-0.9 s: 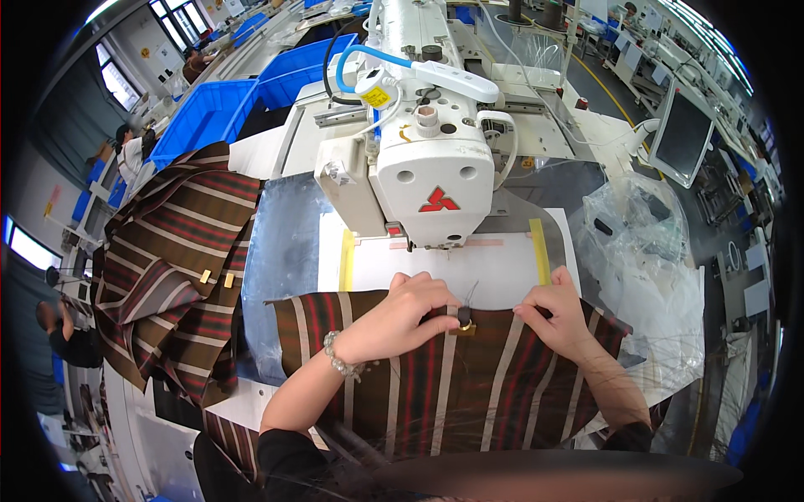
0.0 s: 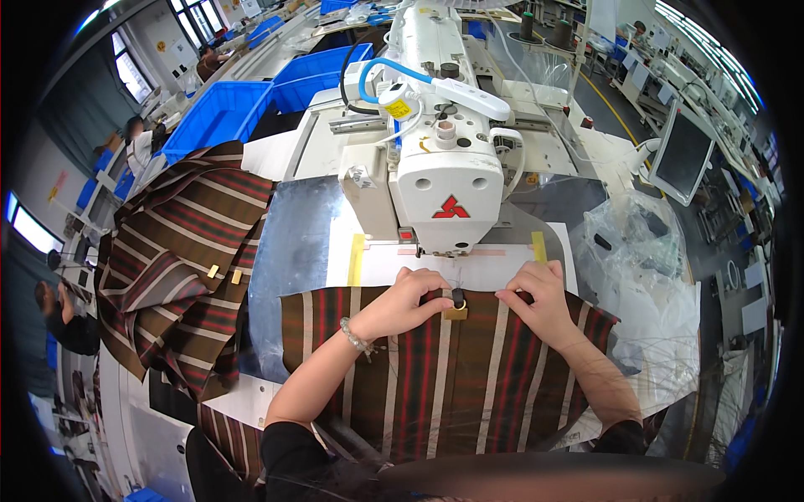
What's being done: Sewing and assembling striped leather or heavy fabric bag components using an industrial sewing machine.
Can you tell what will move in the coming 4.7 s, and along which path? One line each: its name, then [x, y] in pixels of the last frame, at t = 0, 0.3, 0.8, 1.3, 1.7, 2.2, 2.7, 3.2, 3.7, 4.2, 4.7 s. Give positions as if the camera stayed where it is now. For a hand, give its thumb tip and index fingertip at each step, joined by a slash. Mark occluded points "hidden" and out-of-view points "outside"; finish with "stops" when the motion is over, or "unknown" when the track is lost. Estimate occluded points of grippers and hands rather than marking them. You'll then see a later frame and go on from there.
gold padlock charm with black tab: [457, 309] [457, 311] [456, 311] [455, 310] [456, 309] [453, 307] [451, 311] [448, 306] [449, 303] [447, 303] [440, 302]
right hand: [499, 296]/[513, 298] [495, 296]/[508, 297] [495, 297]/[509, 298] [496, 296]/[508, 297] [493, 293]/[506, 294] [461, 307]/[456, 318] [456, 312]/[457, 324] [451, 310]/[456, 324] [453, 313]/[461, 327] [461, 359]/[452, 327] [455, 345]/[451, 305]

